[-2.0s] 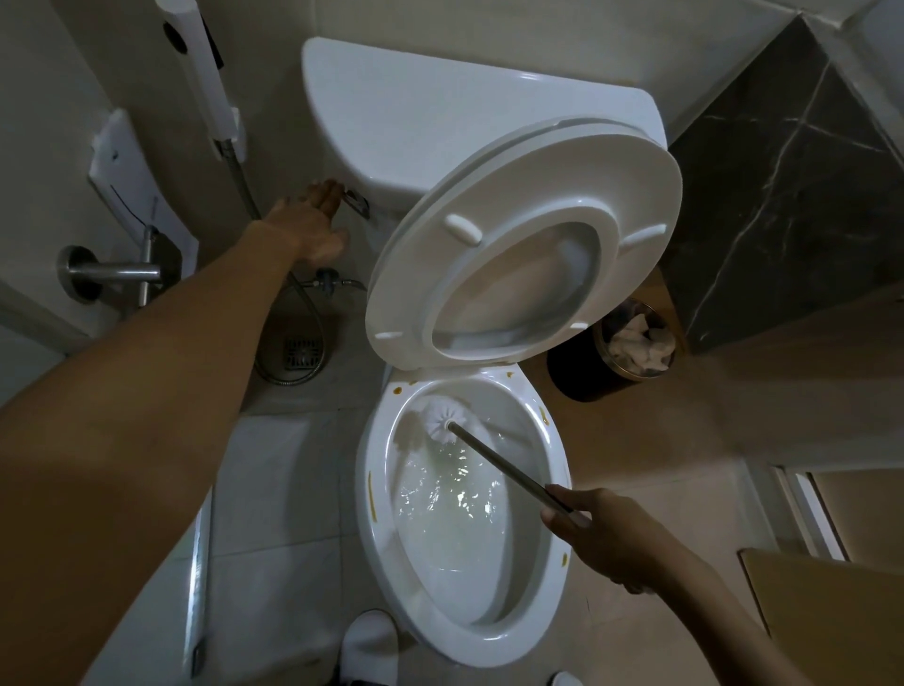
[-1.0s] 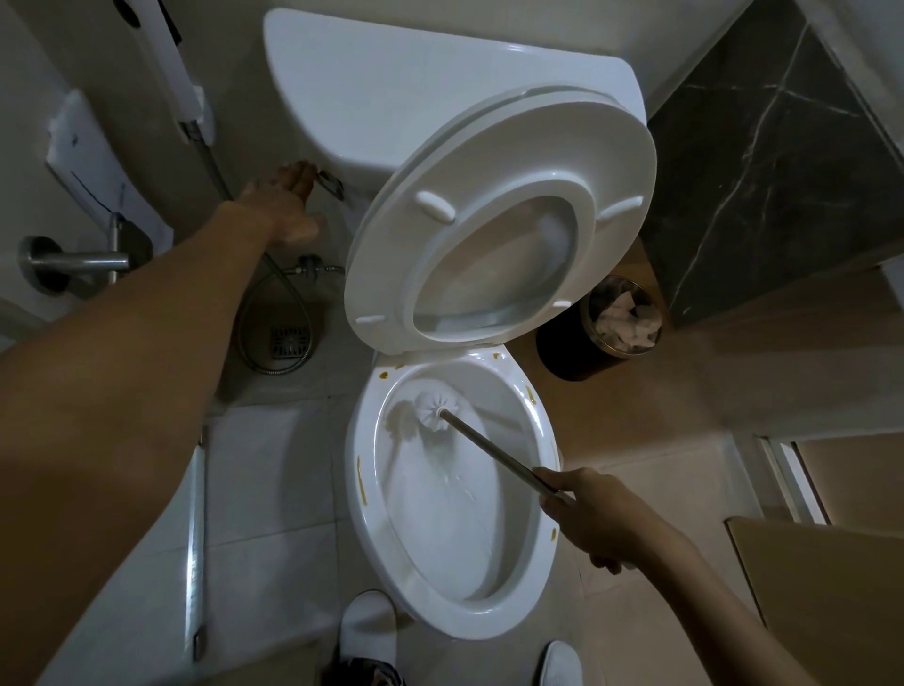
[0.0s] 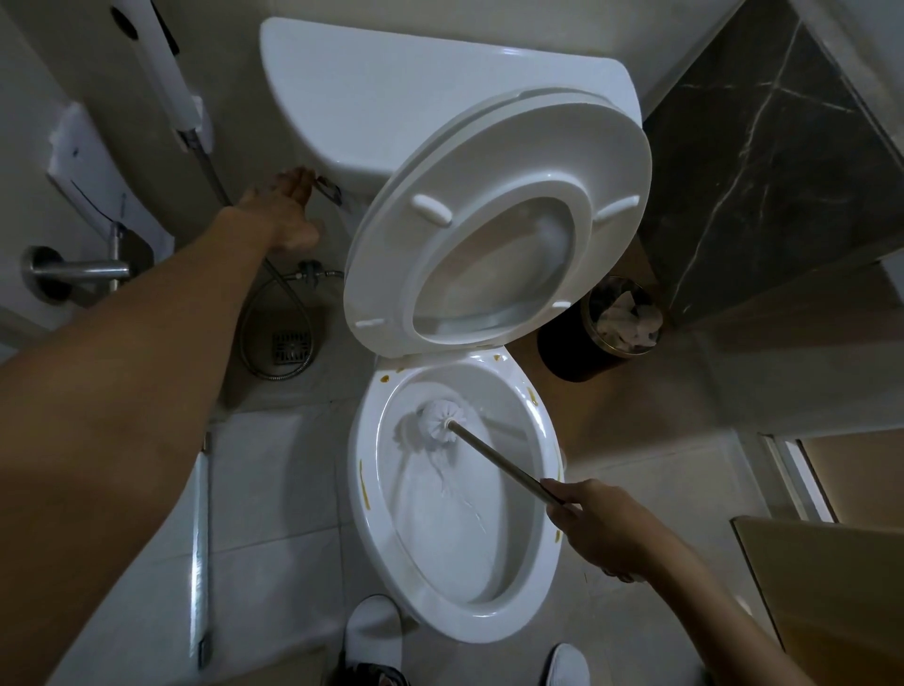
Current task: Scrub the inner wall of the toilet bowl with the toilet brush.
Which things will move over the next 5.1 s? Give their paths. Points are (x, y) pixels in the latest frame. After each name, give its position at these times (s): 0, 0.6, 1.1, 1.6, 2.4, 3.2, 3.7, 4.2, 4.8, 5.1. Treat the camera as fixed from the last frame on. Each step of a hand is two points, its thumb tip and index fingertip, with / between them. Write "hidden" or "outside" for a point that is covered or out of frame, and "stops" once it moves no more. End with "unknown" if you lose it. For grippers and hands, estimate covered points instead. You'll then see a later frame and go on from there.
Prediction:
white toilet brush with metal handle: (508, 467) (511, 469) (511, 465) (530, 484) (637, 524) (739, 495) (652, 504) (621, 482) (617, 469) (617, 469)
left hand: (317, 225)/(308, 172) (319, 223)/(304, 168) (296, 215)/(279, 156) (302, 219)/(269, 159) (643, 162)/(630, 82) (674, 199)/(659, 135) (667, 204)/(653, 143) (662, 203)/(647, 144) (667, 206)/(648, 145) (670, 202)/(648, 143)
right hand: (554, 493)/(532, 487) (555, 495)/(538, 488) (557, 494)/(538, 484) (591, 525)/(566, 511) (763, 585)/(715, 569) (840, 551)/(798, 522) (698, 522)/(699, 513) (669, 498)/(664, 490) (652, 470)/(680, 438) (659, 476)/(691, 451)

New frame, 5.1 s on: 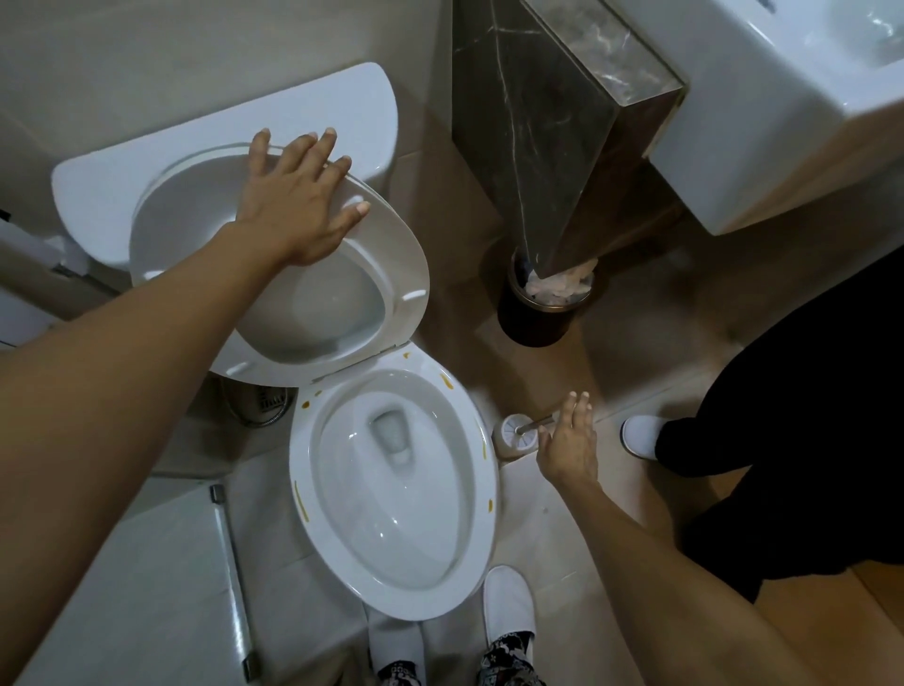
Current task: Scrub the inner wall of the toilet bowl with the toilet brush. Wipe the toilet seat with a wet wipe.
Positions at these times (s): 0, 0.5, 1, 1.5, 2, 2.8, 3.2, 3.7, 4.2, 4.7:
left hand: (363, 197)/(342, 149) (364, 196)/(340, 148) (348, 180)/(317, 132) (252, 191)/(203, 149) outside outside unknown
right hand: (547, 427)/(578, 394) (555, 423)/(586, 391) (553, 392)/(581, 363) (511, 311)/(540, 269) (309, 283)/(335, 217) outside outside outside outside outside

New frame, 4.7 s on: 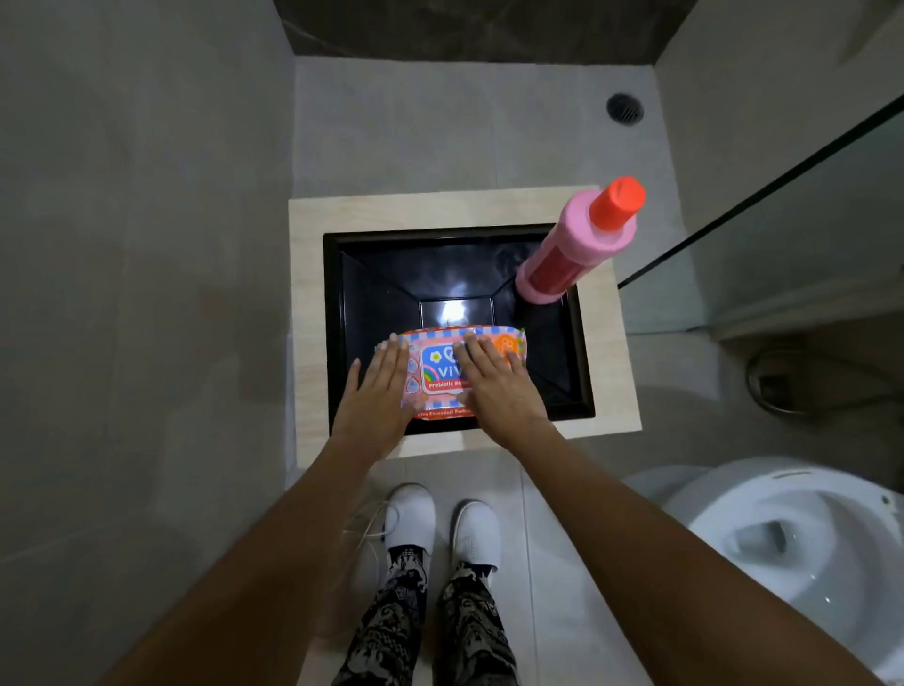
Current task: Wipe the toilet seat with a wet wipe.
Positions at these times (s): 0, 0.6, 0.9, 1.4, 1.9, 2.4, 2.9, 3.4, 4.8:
white wet wipe: hidden hidden hidden hidden hidden hidden hidden (476, 361) (507, 332)
left hand: (423, 393)/(401, 341) (423, 404)/(398, 378) (428, 401)/(403, 354) (424, 398)/(400, 343) (440, 388)/(413, 325) (447, 387)/(422, 325) (452, 383)/(420, 319) (456, 380)/(428, 318) (468, 340)/(445, 277)
right hand: (461, 390)/(460, 336) (458, 389)/(456, 337) (459, 375)/(455, 334) (456, 293)/(456, 256) (457, 303)/(452, 272) (478, 383)/(475, 359) (469, 373)/(476, 368) (504, 346)/(500, 336) (511, 383)/(504, 336)

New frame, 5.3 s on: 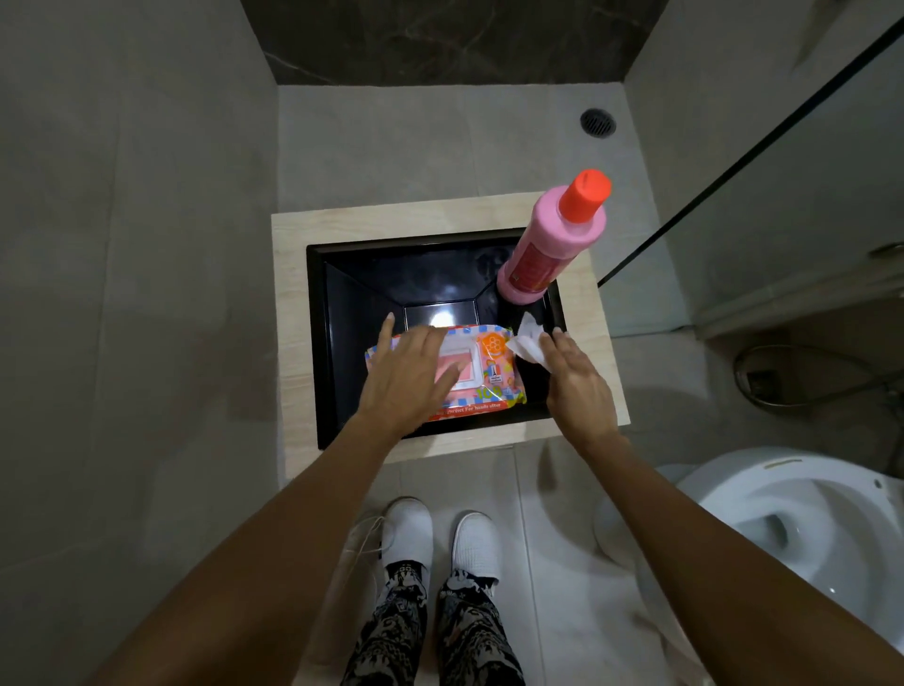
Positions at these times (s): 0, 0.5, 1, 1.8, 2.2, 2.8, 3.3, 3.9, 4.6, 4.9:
colorful wet wipes pack: (452, 371) (443, 370) (442, 370) (427, 347) stops
white wet wipe: (530, 341) (541, 353) (567, 357) (801, 513) (853, 636) (765, 632) (685, 598) (692, 606) (690, 605) (712, 629)
left hand: (460, 361)/(440, 338) (474, 431)/(453, 375) (478, 428)/(456, 372) (709, 478)/(658, 417) (773, 572)/(749, 495) (720, 587)/(720, 550) (678, 577)/(696, 556) (676, 575)/(699, 557) stops
right hand: (565, 389)/(548, 342) (575, 383)/(569, 346) (592, 399)/(587, 356) (812, 575)/(826, 528) outside/(881, 656) (752, 667)/(778, 645) (665, 630)/(679, 604) (667, 605)/(686, 589) (664, 605)/(681, 589) (690, 627)/(706, 615)

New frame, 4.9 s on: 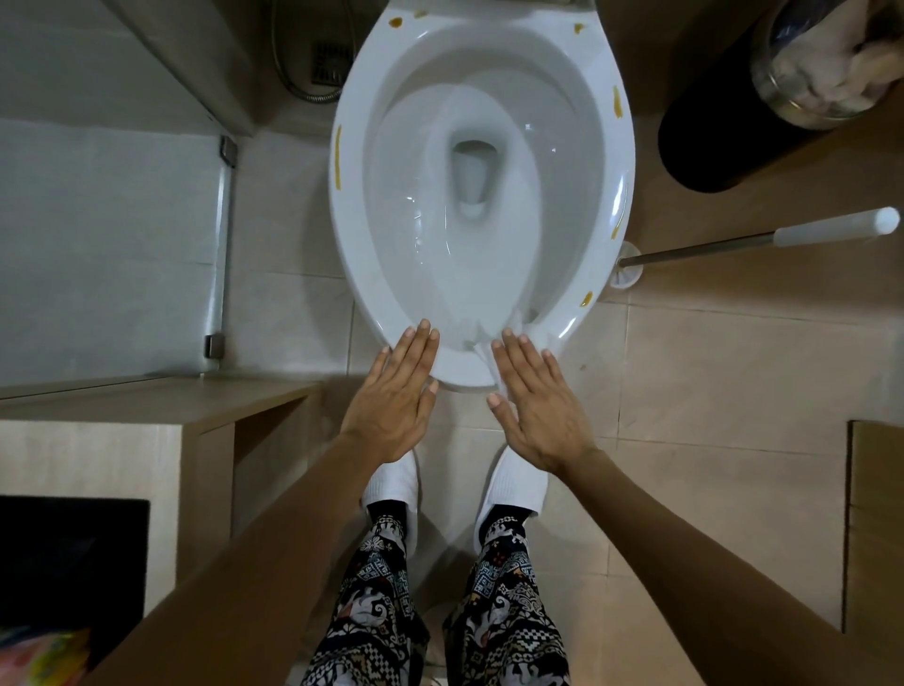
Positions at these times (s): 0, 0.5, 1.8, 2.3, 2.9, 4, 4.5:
white wet wipe: (508, 351) (534, 332) (578, 275) (588, 264) (605, 215) (617, 189) (619, 142)
left hand: (430, 382)/(430, 331) (458, 386)/(464, 336) (517, 363)/(543, 327) (518, 363)/(541, 327) (518, 364)/(542, 326) (547, 347)/(567, 309) (545, 352)/(566, 309)
right hand: (493, 391)/(499, 341) (520, 375)/(530, 327) (581, 306)/(581, 266) (584, 294)/(591, 255) (600, 252)/(609, 212) (613, 227)/(612, 185) (604, 186)/(612, 142)

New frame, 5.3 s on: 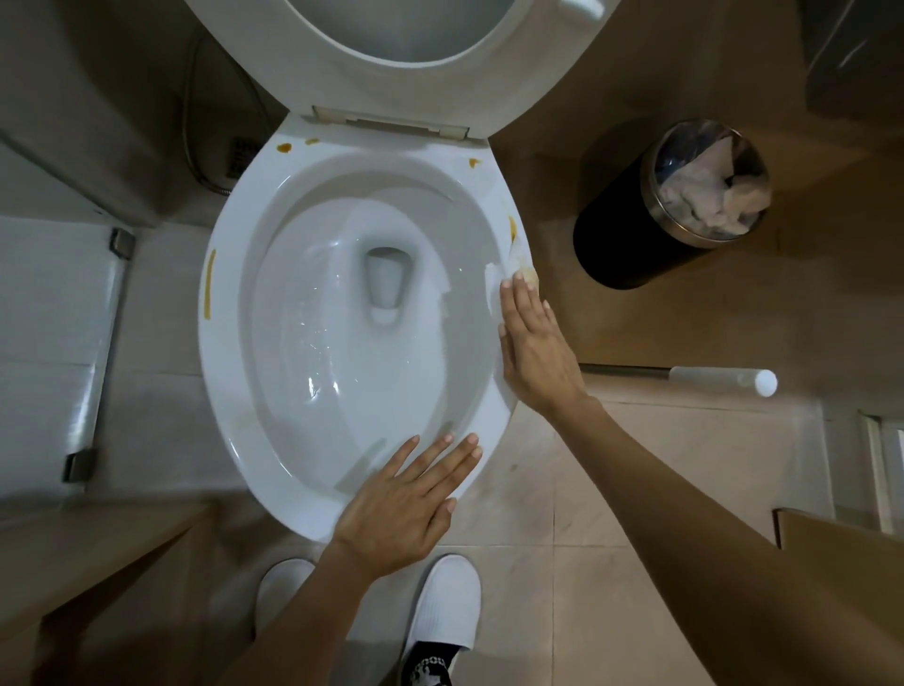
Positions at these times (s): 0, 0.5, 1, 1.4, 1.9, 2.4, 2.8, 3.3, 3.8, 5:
white wet wipe: (513, 281) (507, 210) (501, 201) (503, 206) (491, 172) (493, 181) (486, 168) (496, 188) (501, 199) (437, 155)
right hand: (503, 324)/(510, 278) (501, 247)/(508, 207) (496, 240)/(509, 202) (489, 244)/(501, 205) (459, 218)/(478, 167) (466, 223)/(481, 177) (458, 210)/(476, 168) (467, 229)/(480, 183) (466, 243)/(477, 194) (404, 194)/(414, 148)

